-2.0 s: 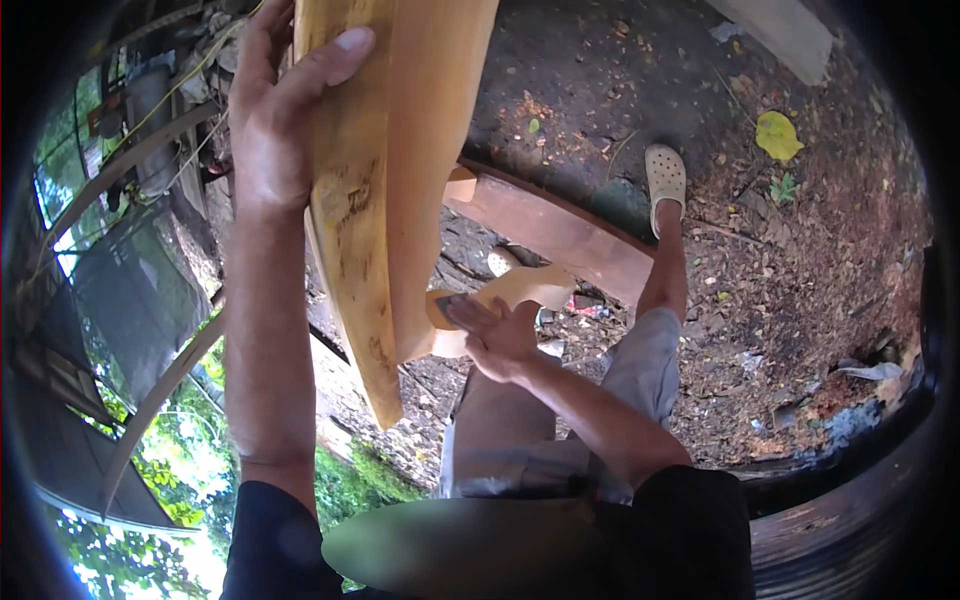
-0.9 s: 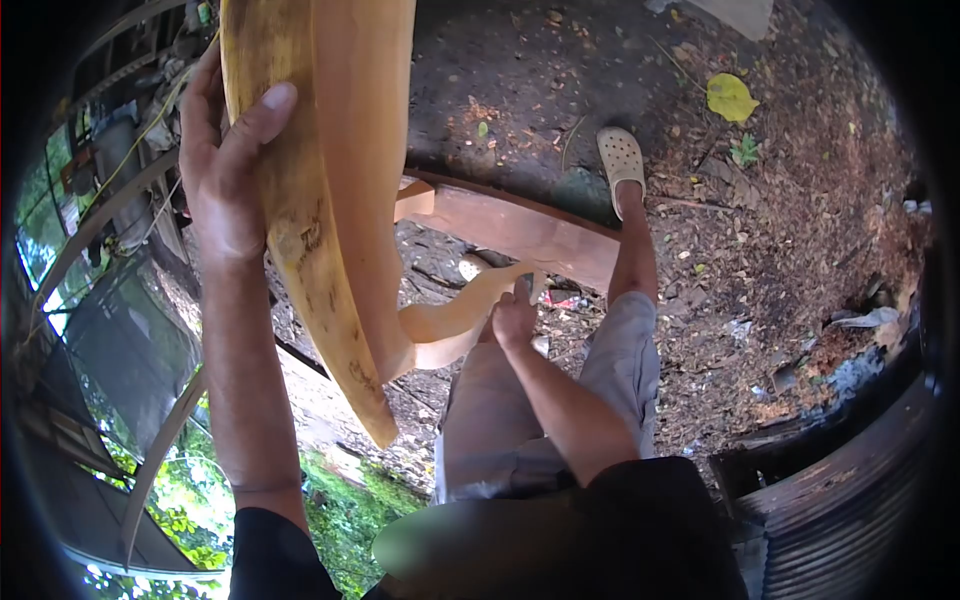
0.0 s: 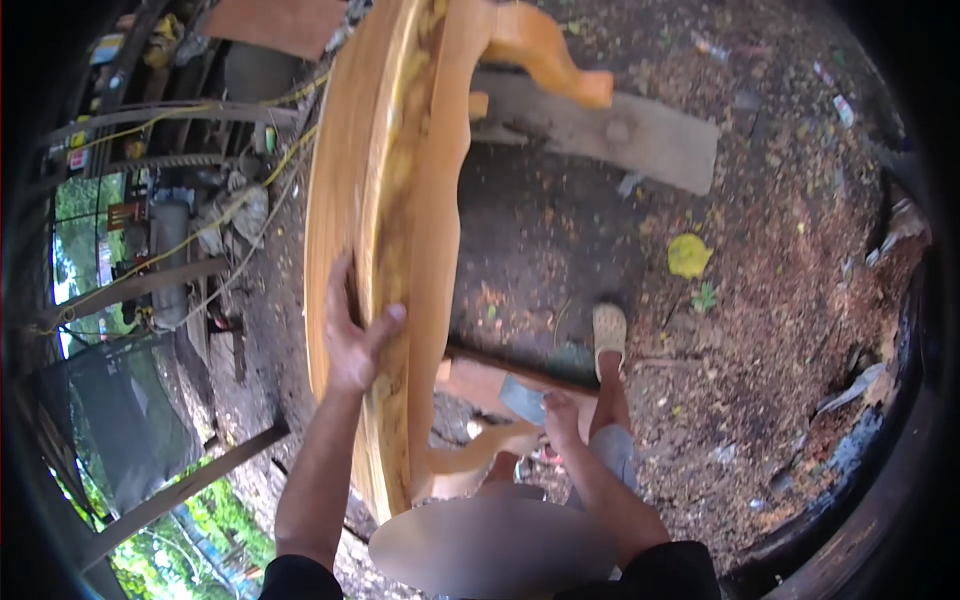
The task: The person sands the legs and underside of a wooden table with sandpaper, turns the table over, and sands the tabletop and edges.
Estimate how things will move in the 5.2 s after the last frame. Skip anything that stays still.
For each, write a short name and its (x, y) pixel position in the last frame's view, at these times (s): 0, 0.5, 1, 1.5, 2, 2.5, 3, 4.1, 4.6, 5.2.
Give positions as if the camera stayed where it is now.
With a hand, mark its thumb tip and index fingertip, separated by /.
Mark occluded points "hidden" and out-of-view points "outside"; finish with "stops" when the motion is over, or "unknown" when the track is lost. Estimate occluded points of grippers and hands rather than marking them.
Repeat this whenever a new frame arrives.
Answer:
blue-gray sandpaper piece: (523, 399) (489, 274) (434, 139) (408, 354) (416, 491) (409, 418) (415, 490) (526, 372) (509, 234) (658, 268)
left hand: (400, 310)/(352, 256) (386, 310)/(337, 256) (378, 309)/(332, 254) (378, 303)/(336, 255) (375, 304)/(338, 255) (376, 303)/(340, 254) (373, 304)/(338, 258) (392, 311)/(344, 258) (395, 316)/(334, 255) (409, 307)/(337, 243)
right hand: (541, 399)/(534, 398) (495, 276)/(501, 252) (418, 180)/(420, 139) (400, 404)/(392, 367) (437, 526)/(413, 506) (412, 457)/(399, 432) (432, 525)/(411, 506) (522, 321)/(521, 322) (501, 168)/(504, 190) (660, 231)/(653, 241)

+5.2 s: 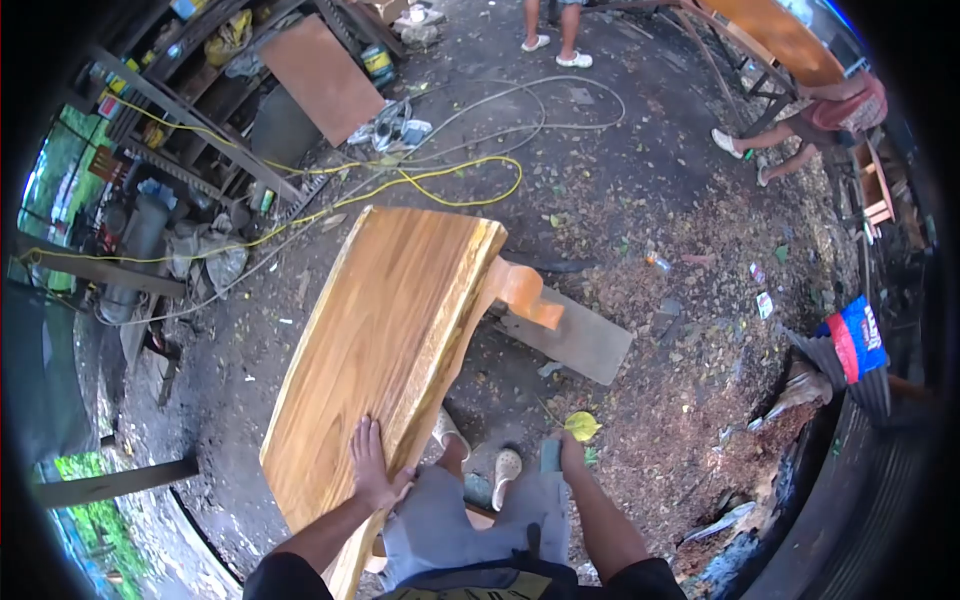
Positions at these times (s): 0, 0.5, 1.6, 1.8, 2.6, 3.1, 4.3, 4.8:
blue-gray sandpaper piece: (550, 454) (538, 376) (527, 294) (529, 284) (549, 285) (538, 296) (539, 310) (542, 305)
left hand: (411, 471)/(372, 423) (458, 366)/(430, 305) (470, 370)/(440, 310) (477, 368)/(438, 310) unknown
right hand: (558, 434)/(552, 436) (556, 378)/(552, 366) (510, 323)/(520, 292) (504, 308)/(520, 283) (533, 288)/(546, 279) (523, 305)/(537, 293) (530, 325)/(546, 307) (534, 323)/(549, 303)

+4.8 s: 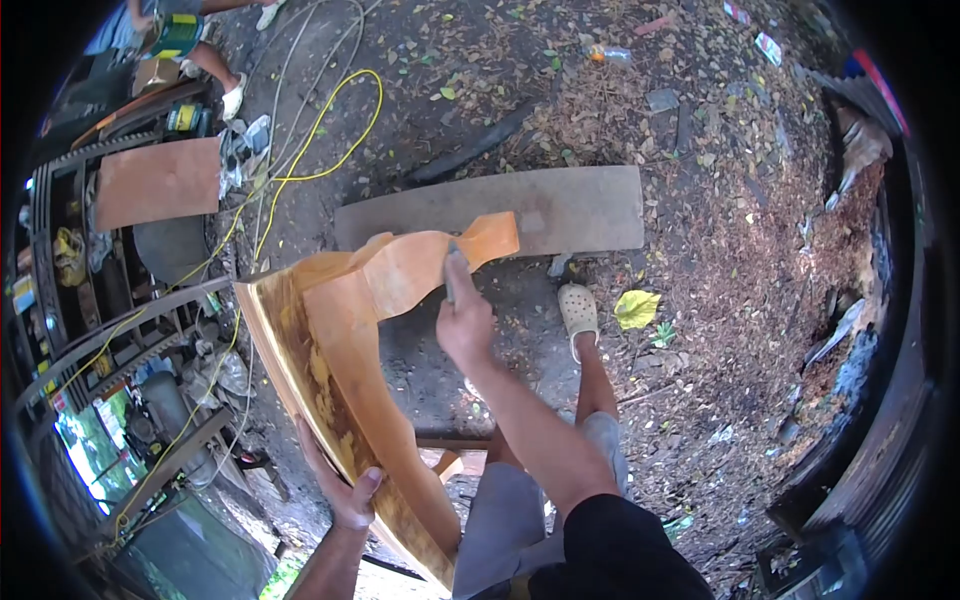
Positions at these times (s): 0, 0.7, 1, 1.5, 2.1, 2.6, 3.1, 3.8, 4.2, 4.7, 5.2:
blue-gray sandpaper piece: (451, 261) (446, 252) (444, 259) (456, 247) (483, 255) (491, 233) (469, 247) (511, 238) (512, 228) (511, 237) (502, 219)
right hand: (459, 293)/(459, 252) (453, 294)/(446, 252) (452, 304)/(440, 261) (458, 279)/(453, 239) (483, 297)/(475, 260) (481, 278)/(476, 237) (473, 283)/(465, 247) (507, 274)/(504, 238) (508, 245)/(512, 213) (503, 276)/(505, 239) (499, 264)/(492, 222)

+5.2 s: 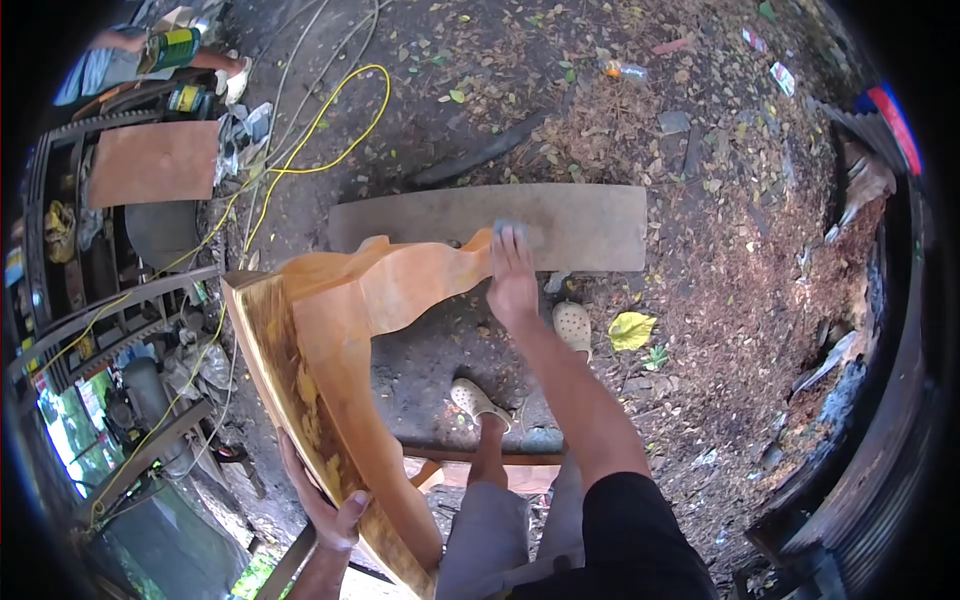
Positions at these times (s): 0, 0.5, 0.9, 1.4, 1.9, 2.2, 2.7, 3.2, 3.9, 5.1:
blue-gray sandpaper piece: (509, 234) (494, 256) (487, 260) (507, 245) (499, 262) (518, 251) (521, 255) (498, 266) (488, 252) (326, 292)
left hand: (361, 498)/(288, 432) (358, 502)/(286, 433) (358, 498)/(285, 432) (363, 498)/(285, 434) (360, 499)/(286, 432) (358, 498)/(286, 430) (354, 499)/(284, 434) (357, 500)/(284, 435) (354, 501)/(286, 433) (357, 456)/(269, 424)
right hand: (501, 280)/(497, 237) (486, 302)/(482, 262) (482, 300)/(475, 262) (490, 289)/(493, 248) (477, 308)/(484, 268) (499, 284)/(509, 253) (514, 273)/(517, 246) (473, 297)/(481, 268) (480, 284)/(478, 256) (331, 300)/(308, 286)

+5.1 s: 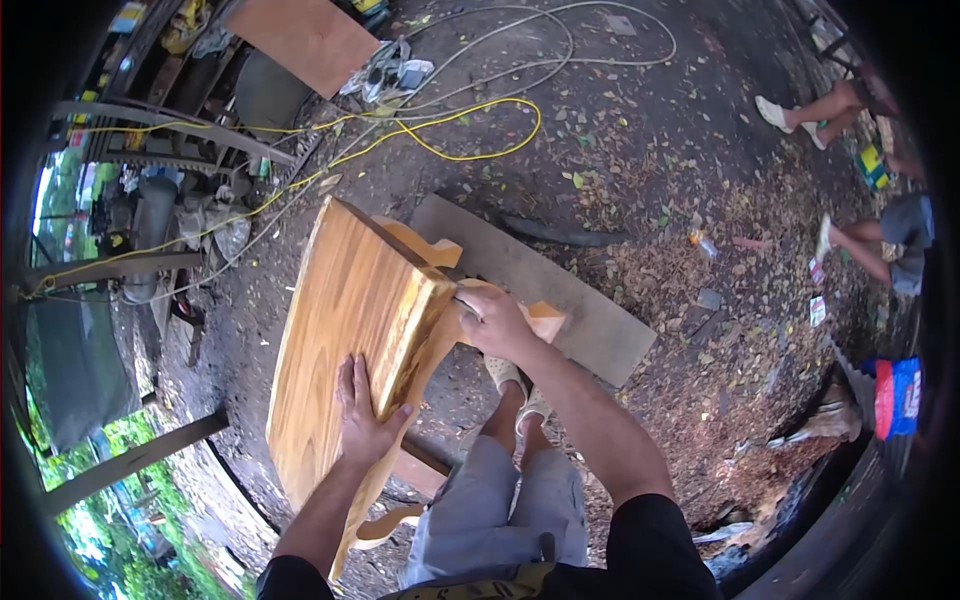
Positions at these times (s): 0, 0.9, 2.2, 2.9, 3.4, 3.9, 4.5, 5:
blue-gray sandpaper piece: (466, 306) (467, 293) (448, 280) (498, 294) (473, 283) (473, 293) (507, 288) (517, 294)
left hand: (408, 410)/(357, 356) (432, 386)/(389, 311) (435, 386)/(392, 312) (439, 389)/(398, 315) unknown
right hand: (467, 314)/(455, 294) (489, 333)/(461, 299) (472, 315)/(449, 290) (512, 325)/(497, 299) (485, 316)/(467, 292) (494, 327)/(477, 302) (504, 298)/(493, 286) (522, 318)/(510, 298)

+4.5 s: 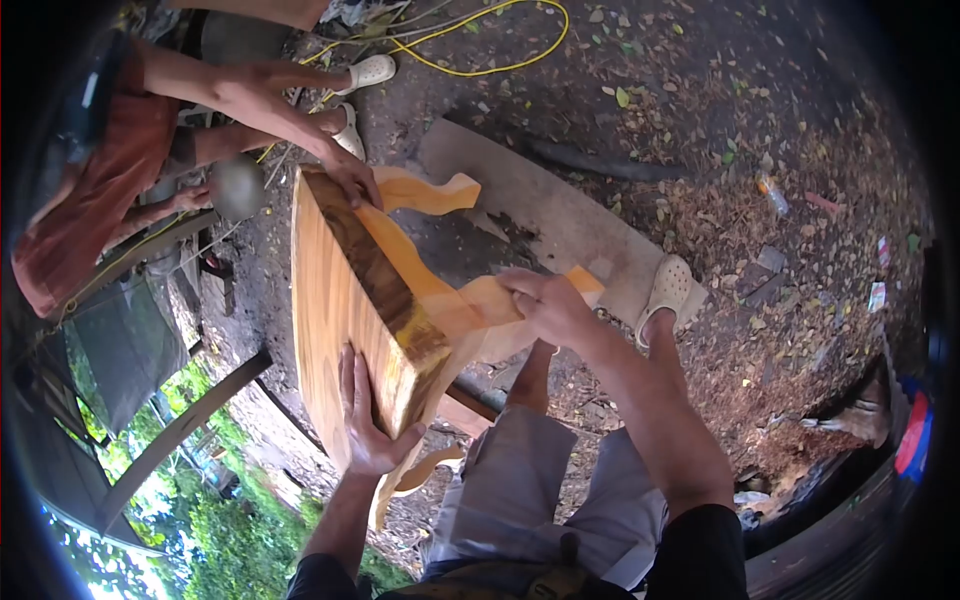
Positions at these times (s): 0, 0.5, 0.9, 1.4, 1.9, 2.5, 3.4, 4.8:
blue-gray sandpaper piece: (513, 285) (526, 295) (538, 299) (526, 299) (512, 288) (499, 281) (549, 290) (560, 284)
left hand: (416, 427)/(357, 355) (432, 428)/(374, 359) (436, 432)/(380, 363) (415, 430)/(357, 358) stops
right hand: (509, 301)/(495, 282) (531, 328)/(516, 303) (548, 337)/(536, 310) (550, 322)/(531, 302) (532, 314)/(511, 296) (521, 302)/(506, 288) (564, 314)/(552, 294) (568, 305)/(556, 288)

